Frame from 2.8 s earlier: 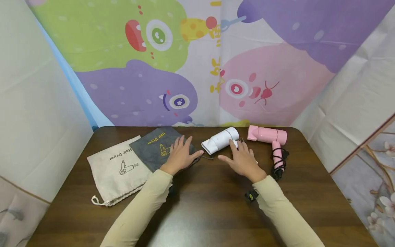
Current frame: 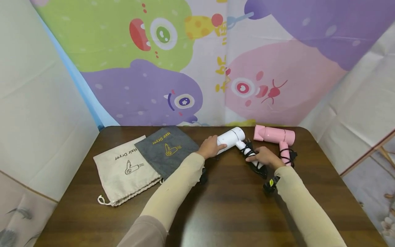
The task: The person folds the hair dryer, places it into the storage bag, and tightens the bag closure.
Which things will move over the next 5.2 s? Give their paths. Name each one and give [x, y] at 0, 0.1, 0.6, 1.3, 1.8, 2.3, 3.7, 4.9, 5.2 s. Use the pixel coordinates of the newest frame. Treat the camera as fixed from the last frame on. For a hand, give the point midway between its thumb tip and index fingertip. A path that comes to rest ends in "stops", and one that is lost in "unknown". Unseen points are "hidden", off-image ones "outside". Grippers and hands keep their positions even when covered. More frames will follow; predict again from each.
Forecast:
white hair dryer: [235, 141] [235, 141] [236, 143] [233, 143] [229, 143] [226, 145] [218, 148] [211, 158] [210, 158]
left hand: [219, 142] [219, 142] [219, 142] [216, 141] [212, 142] [209, 145] [200, 144] [205, 144] [205, 143]
right hand: [246, 154] [245, 153] [245, 151] [241, 153] [240, 155] [237, 155] [232, 156] [227, 161] [227, 161]

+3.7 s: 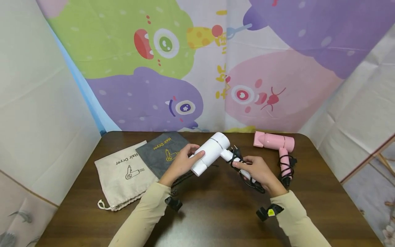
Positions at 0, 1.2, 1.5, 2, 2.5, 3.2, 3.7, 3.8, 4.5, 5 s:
white hair dryer: [217, 153] [210, 162] [210, 162] [210, 162] [208, 163] [210, 163] [212, 163] [211, 163] [213, 163] [214, 167]
right hand: [232, 161] [226, 166] [226, 166] [226, 163] [224, 162] [223, 162] [225, 162] [225, 162] [227, 160] [224, 162]

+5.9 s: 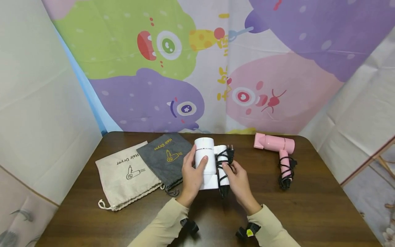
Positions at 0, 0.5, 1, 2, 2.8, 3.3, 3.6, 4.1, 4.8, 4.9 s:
white hair dryer: [212, 163] [210, 163] [209, 163] [215, 165] [220, 167] [220, 167] [221, 168] [221, 169] [218, 171] [217, 171]
left hand: [199, 149] [196, 149] [194, 150] [196, 153] [187, 161] [187, 170] [186, 173] [185, 172] [183, 163] [183, 160]
right hand: [220, 159] [219, 163] [215, 169] [223, 166] [227, 167] [227, 169] [228, 169] [229, 169] [226, 171] [225, 172]

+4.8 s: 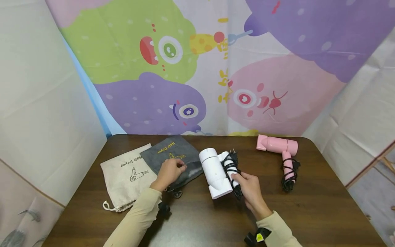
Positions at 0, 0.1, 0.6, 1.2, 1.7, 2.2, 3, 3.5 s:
white hair dryer: [220, 172] [219, 173] [215, 178] [212, 182] [212, 183] [211, 185] [210, 188] [206, 193]
dark gray drawstring bag: [172, 160] [172, 160] [176, 160] [180, 163] [178, 165] [178, 166] [198, 161] [196, 162]
left hand: [185, 164] [186, 162] [189, 155] [198, 160] [205, 160] [206, 160] [214, 166] [217, 163]
right hand: [228, 172] [227, 173] [223, 177] [218, 181] [218, 183] [217, 184] [215, 179] [211, 178]

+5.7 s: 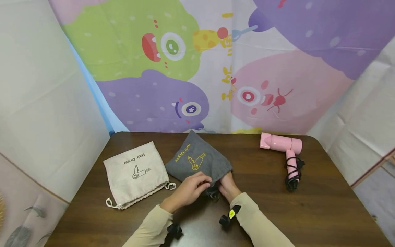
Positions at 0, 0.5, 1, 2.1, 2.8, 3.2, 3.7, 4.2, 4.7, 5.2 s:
left hand: [208, 180] [209, 178] [210, 183] [207, 188] [208, 196] [203, 196] [195, 192] [192, 186] [186, 179] [173, 176]

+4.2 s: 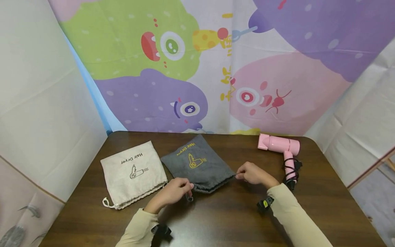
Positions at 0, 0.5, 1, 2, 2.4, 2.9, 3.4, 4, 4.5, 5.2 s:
dark gray drawstring bag: [197, 164] [198, 161] [197, 158] [195, 160] [197, 162] [198, 163] [198, 163] [199, 163] [205, 163] [216, 162]
left hand: [190, 186] [184, 179] [171, 176] [164, 163] [170, 165] [175, 161] [178, 156] [184, 160] [192, 159] [204, 156]
right hand: [233, 174] [240, 162] [251, 154] [247, 151] [245, 154] [239, 151] [226, 150] [214, 159] [216, 162] [227, 161]

